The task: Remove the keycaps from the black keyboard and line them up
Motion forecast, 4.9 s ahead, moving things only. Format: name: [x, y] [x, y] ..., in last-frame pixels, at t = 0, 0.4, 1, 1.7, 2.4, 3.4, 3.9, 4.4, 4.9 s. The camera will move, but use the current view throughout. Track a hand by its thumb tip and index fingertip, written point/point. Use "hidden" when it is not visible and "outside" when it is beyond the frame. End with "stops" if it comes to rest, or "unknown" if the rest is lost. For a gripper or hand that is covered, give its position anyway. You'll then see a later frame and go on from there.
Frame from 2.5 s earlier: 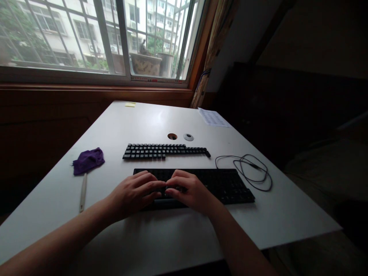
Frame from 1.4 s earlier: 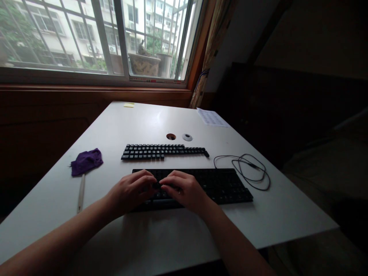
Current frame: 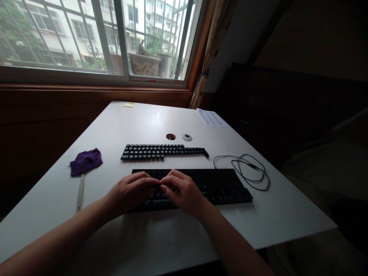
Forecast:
wire keycap puller: [169, 187] [169, 186] [170, 186] [175, 193] [178, 197] [183, 187] stops
left hand: [153, 189]/[158, 184] [152, 188]/[155, 182] [154, 189]/[152, 183] stops

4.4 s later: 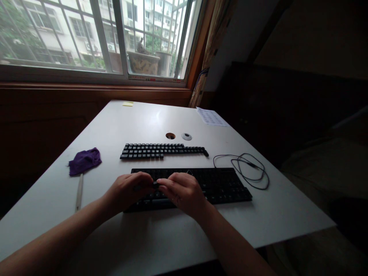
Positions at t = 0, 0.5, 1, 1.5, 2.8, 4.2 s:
wire keycap puller: [183, 186] [183, 186] [178, 196] [178, 196] [178, 196] [176, 161]
black keycap: [155, 183] [155, 183] [156, 183] [156, 183] [156, 182] [169, 160]
left hand: [153, 188]/[150, 184] [152, 189]/[152, 184] [153, 189]/[152, 183] [152, 190]/[151, 183] [153, 188]/[151, 183] [140, 173]/[144, 170]
right hand: [162, 189]/[158, 183] [163, 189]/[158, 182] [163, 189]/[158, 182] [163, 189]/[158, 182] [163, 188]/[158, 182] [172, 163]/[171, 161]

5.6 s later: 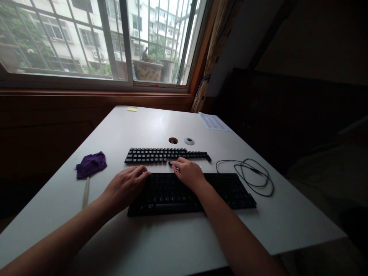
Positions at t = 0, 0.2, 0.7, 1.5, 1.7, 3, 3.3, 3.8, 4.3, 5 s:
wire keycap puller: [177, 169] [176, 169] [175, 168] [174, 167] [174, 167] [204, 177] [205, 177] [208, 173] [202, 182] [206, 178]
right hand: [174, 167]/[171, 164] [174, 166]/[171, 162] [173, 166]/[170, 161] [173, 166]/[169, 159] [172, 166]/[169, 159] [206, 162]/[203, 177] [199, 168]/[201, 182] [203, 163]/[201, 177] [194, 176]/[201, 189] [197, 170]/[203, 186]

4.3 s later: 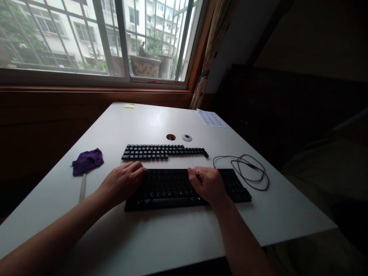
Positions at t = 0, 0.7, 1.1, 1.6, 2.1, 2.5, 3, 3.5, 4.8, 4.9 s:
wire keycap puller: [198, 177] [202, 172] [203, 169] [199, 178] [203, 170] [203, 169] [201, 173] [174, 183] stops
black keycap: hidden hidden hidden hidden hidden hidden [192, 186] [162, 187] [163, 193] [163, 193]
left hand: [141, 176]/[146, 174] [141, 176]/[146, 174] [141, 176]/[146, 174] [141, 176]/[146, 174] [142, 176]/[146, 174] [142, 176]/[147, 174] [143, 177]/[147, 174] [154, 192]/[162, 187] [159, 199]/[153, 201] [159, 199]/[153, 201]
right hand: [190, 171]/[197, 183] [193, 165]/[199, 181] [197, 158]/[197, 175] [189, 173]/[199, 187] [196, 162]/[196, 178] [198, 157]/[197, 175] [196, 162]/[194, 177] [179, 172]/[177, 182] [171, 175]/[171, 186] [171, 174]/[171, 186]

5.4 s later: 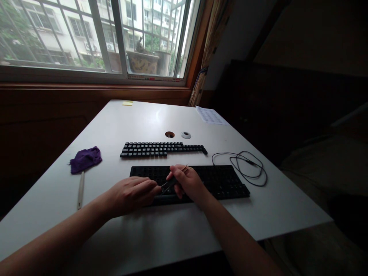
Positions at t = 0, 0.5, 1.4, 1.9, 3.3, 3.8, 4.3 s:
wire keycap puller: [172, 180] [185, 175] [181, 170] [178, 157] [177, 161] stops
black keycap: [159, 189] [157, 183] [169, 168] [170, 157] [169, 154] stops
left hand: [154, 194]/[158, 191] [148, 189]/[156, 183] [147, 181]/[155, 176] [141, 171]/[145, 170] [142, 174]/[148, 172] stops
right hand: [172, 168]/[169, 180] [184, 166]/[179, 178] [171, 172]/[171, 167] [172, 158]/[171, 156] [174, 158]/[170, 154] stops

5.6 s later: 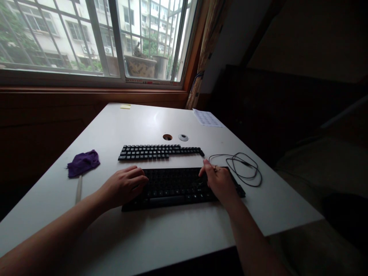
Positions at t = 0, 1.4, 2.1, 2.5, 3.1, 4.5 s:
wire keycap puller: [208, 174] [202, 178] [164, 177] [164, 178] [164, 182] [176, 170]
black keycap: hidden [191, 183] [154, 189] [153, 189] [144, 180] [164, 168]
left hand: [143, 183]/[148, 184] [143, 184]/[148, 184] [151, 193]/[148, 194] [150, 192]/[148, 195] [140, 183]/[145, 181] [140, 178]/[143, 176]
right hand: [204, 162]/[201, 177] [201, 164]/[199, 176] [159, 165]/[160, 181] [160, 166]/[160, 182] [165, 164]/[162, 180] [166, 171]/[165, 166]

